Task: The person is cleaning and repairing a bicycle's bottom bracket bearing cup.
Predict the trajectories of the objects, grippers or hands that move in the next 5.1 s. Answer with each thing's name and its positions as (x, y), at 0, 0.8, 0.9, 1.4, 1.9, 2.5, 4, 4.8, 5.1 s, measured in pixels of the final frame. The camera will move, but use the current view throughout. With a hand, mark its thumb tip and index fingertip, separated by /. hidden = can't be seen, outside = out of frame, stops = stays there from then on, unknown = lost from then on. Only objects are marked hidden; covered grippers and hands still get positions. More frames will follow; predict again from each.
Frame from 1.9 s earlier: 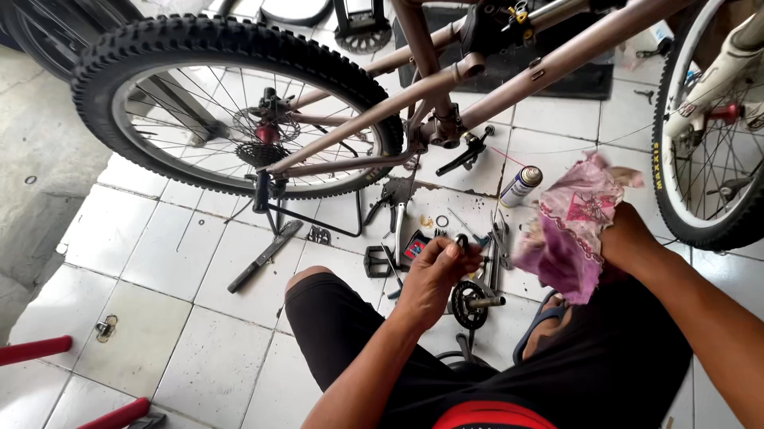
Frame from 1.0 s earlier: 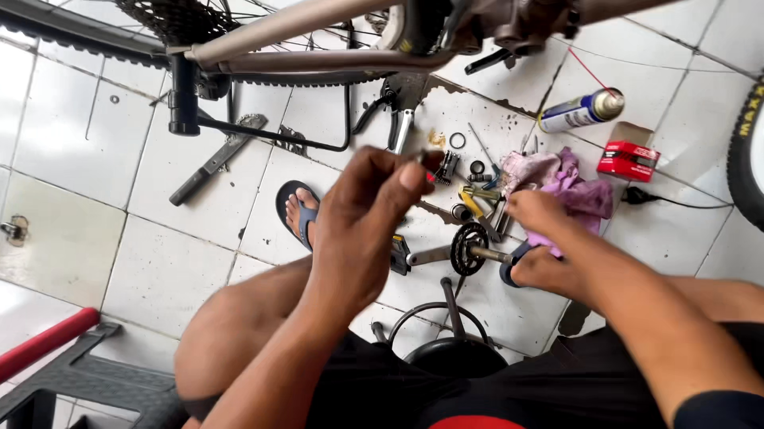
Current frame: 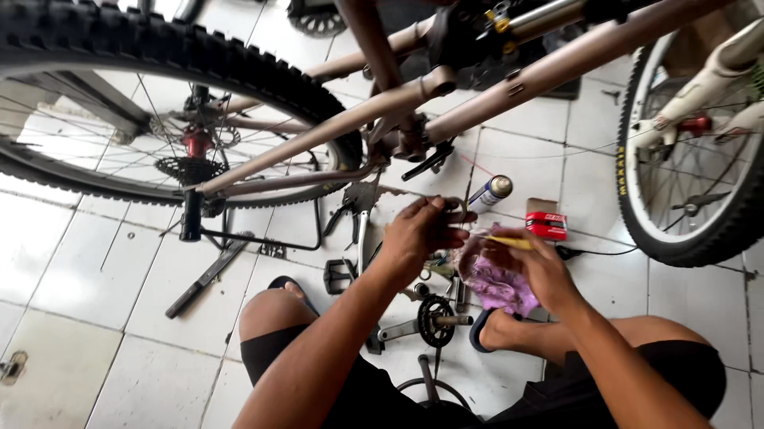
black bearing cup: (454, 209) (472, 273) (473, 272) (476, 271) (479, 273) (472, 273) (475, 269) (478, 274) (480, 281)
yellow-handled knife: (506, 241) (508, 315) (503, 311) (475, 324) (485, 315) (481, 309) (482, 302) (508, 316) (524, 315)
left hand: (444, 198)/(455, 206) (458, 261)/(465, 267) (459, 260)/(467, 267) (464, 262)/(473, 266) (466, 266)/(475, 267) (465, 278)/(466, 272) (465, 270)/(469, 275) (461, 271)/(465, 276) (465, 276)/(470, 280)
right hand: (509, 247)/(499, 231) (530, 292)/(522, 270) (535, 291)/(521, 262) (514, 306)/(499, 274) (518, 299)/(503, 273) (503, 294)/(493, 267) (494, 290)/(494, 263) (493, 301)/(518, 260) (502, 279)/(508, 269)

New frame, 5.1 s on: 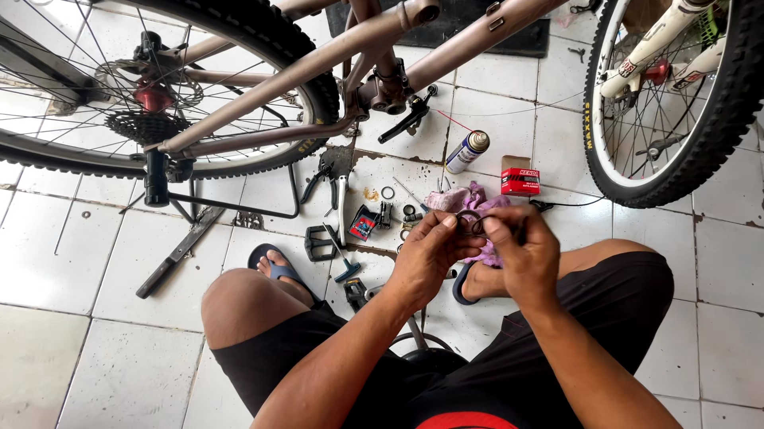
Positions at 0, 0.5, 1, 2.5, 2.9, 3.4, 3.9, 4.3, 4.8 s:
pink-purple rag: (470, 212) (470, 212) (470, 212) (459, 224) (453, 215) (452, 210) (457, 209) (458, 201) (499, 231)
black bearing cup: (468, 223) (450, 214) (382, 170) (457, 170) (454, 161) (449, 151) (448, 159) (448, 165) (430, 165)
yellow-handled knife: (523, 229) (505, 194) (423, 226) hidden hidden hidden hidden hidden (447, 253)
left hand: (452, 220)/(457, 224) (436, 213)/(439, 217) (385, 170)/(381, 179) (464, 181)/(448, 164) (440, 163)/(438, 159) (446, 153)/(447, 159) (451, 162)/(450, 171) (451, 164)/(446, 161) (424, 155)/(430, 166)
right hand: (490, 217)/(495, 207) (477, 207)/(478, 204) (415, 237)/(417, 236) (468, 159)/(461, 164) (443, 165)/(440, 162) (462, 147)/(451, 142) (453, 159)/(453, 161) (459, 155)/(464, 170) (490, 171)/(497, 153)

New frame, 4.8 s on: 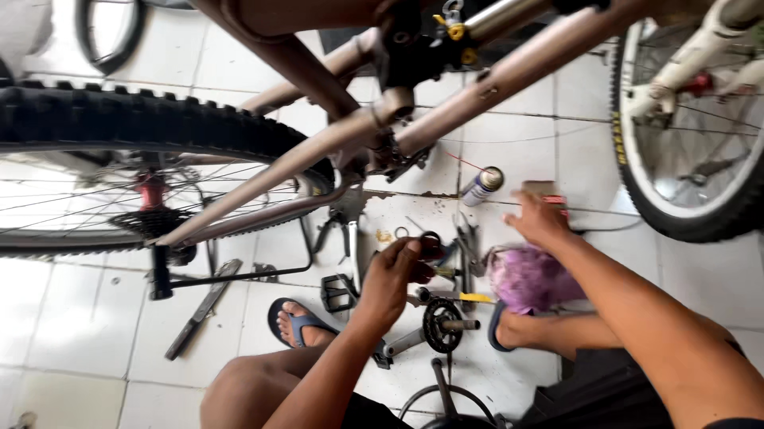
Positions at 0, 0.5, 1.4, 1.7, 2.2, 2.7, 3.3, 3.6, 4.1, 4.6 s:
black bearing cup: (429, 248) (422, 226) (440, 277) (437, 289) (439, 291) (444, 288) (442, 286) (441, 283) (437, 279) (447, 284)
spray can with red straw: (482, 186) (482, 194) (570, 398) outside outside outside outside outside outside outside
left hand: (420, 242)/(430, 245) (426, 226)/(433, 247) (421, 274)/(430, 276) (420, 285)/(426, 288) (426, 288)/(430, 293) (430, 285)/(434, 291) (427, 283)/(431, 290) (426, 280)/(431, 286) (420, 275)/(427, 283) (432, 280)/(434, 286)
right hand: (506, 214)/(513, 192) (488, 198)/(503, 171) (574, 377)/(621, 293) outside/(570, 391) (524, 421)/(550, 379) (530, 409)/(558, 370) (533, 404)/(562, 366) (533, 403)/(560, 362) (532, 409)/(565, 365) (524, 403)/(555, 360)

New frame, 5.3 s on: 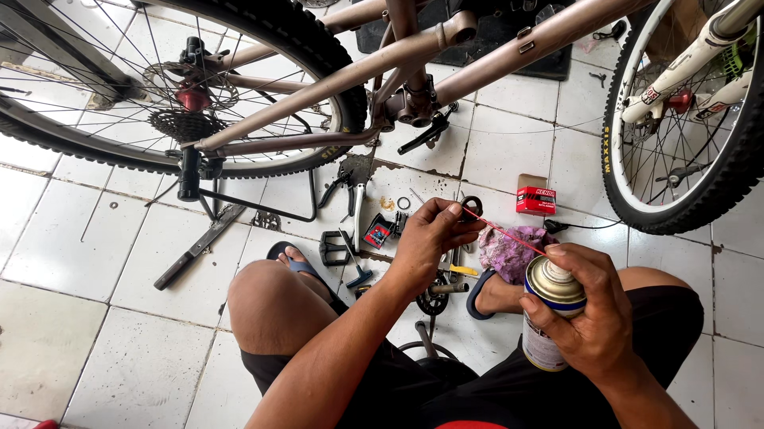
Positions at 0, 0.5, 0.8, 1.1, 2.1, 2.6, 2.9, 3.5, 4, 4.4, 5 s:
black bearing cup: (470, 209) (469, 206) (466, 206) (466, 210) (471, 216) (471, 218) (471, 217) (457, 220) (455, 214) (461, 192) (478, 177)
spray can with red straw: (553, 310) (554, 314) (558, 315) (563, 310) (557, 304) (558, 301) (559, 293) (503, 203) (494, 188) (498, 183) (505, 176)
left hand: (459, 205)/(460, 213) (456, 205)/(456, 210) (452, 203)/(454, 208) (453, 204)/(455, 212) (459, 207)/(461, 216) (461, 210)/(464, 220) (460, 208)/(460, 218) (446, 211)/(450, 220) (443, 206)/(447, 219) (450, 183)/(454, 196) (474, 171)/(468, 178)
right hand: (529, 297)/(560, 256) (531, 303)/(558, 263) (536, 303)/(565, 264) (546, 299)/(582, 257) (538, 288)/(569, 248) (538, 286)/(568, 249) (542, 281)/(573, 243) (508, 204)/(519, 173) (493, 186)/(510, 162) (489, 178)/(486, 155) (467, 190)/(475, 161)

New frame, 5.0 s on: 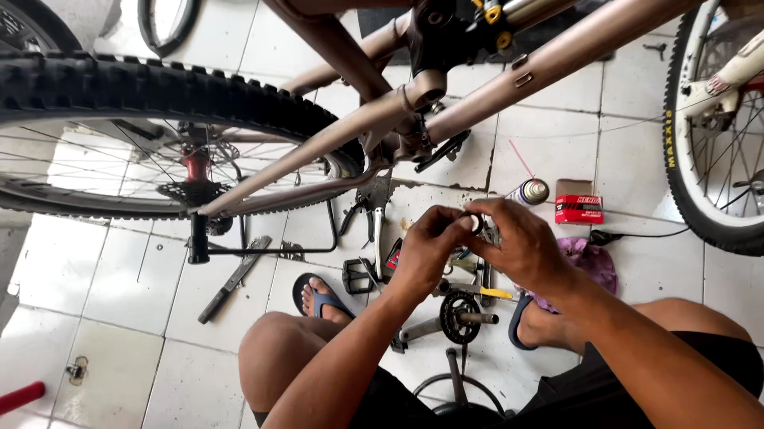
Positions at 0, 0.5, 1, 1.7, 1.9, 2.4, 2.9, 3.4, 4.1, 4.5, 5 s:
black bearing cup: (475, 223) (460, 216) (457, 223) (463, 223) (461, 214) (435, 205) (438, 236) (427, 232) (410, 229) (417, 256) (449, 276)
metal slip-joint pliers: (491, 241) (491, 241) (491, 241) (491, 241) (491, 241) (491, 241) (491, 241) (494, 237) (524, 268) (499, 359) (471, 353)
left hand: (467, 219)/(466, 222) (468, 217)/(464, 218) (466, 222)/(462, 225) (461, 221)/(460, 223) (449, 203)/(462, 214) (431, 208)/(432, 214) (422, 224)/(430, 235) (419, 233)/(417, 231) (390, 215)/(426, 215) (397, 242)/(431, 234) (440, 278)/(453, 262)
right hand: (464, 237)/(470, 206) (457, 232)/(458, 203) (452, 237)/(456, 209) (452, 239)/(459, 208) (462, 231)/(465, 200) (470, 212)/(471, 195) (493, 262)/(499, 259) (492, 261)/(502, 262) (571, 251)/(566, 254) (486, 342)/(466, 321) (478, 371)/(456, 347)

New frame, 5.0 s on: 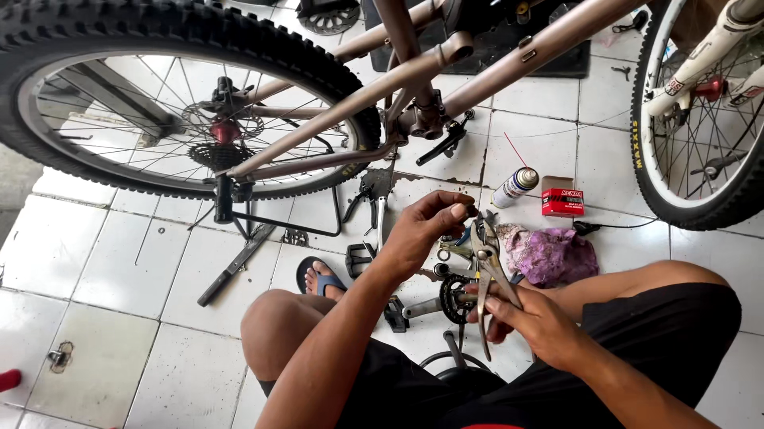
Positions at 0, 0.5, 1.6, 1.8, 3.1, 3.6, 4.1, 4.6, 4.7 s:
black bearing cup: (469, 212) (475, 217) (474, 226) (474, 225) (471, 231) (469, 232) (479, 234) hidden hidden
metal slip-joint pliers: (489, 272) (488, 261) (493, 265) (492, 264) (531, 255) (528, 251) (499, 271) (488, 280) (481, 277)
left hand: (463, 210)/(471, 203) (468, 217)/(479, 204) (469, 227)/(485, 216) (469, 226)/(484, 213) (486, 248)/(481, 202) (487, 251)/(482, 205) (486, 247)/(493, 219) (494, 236)/(492, 245) (482, 231)/(485, 244)
right hand: (491, 301)/(468, 289) (486, 292)/(467, 279) (492, 295)/(472, 281) (494, 293)/(474, 279) (528, 275)/(530, 248) (530, 279)/(521, 266) (503, 296)/(486, 289) (485, 300)/(484, 309) (483, 296)/(477, 300)

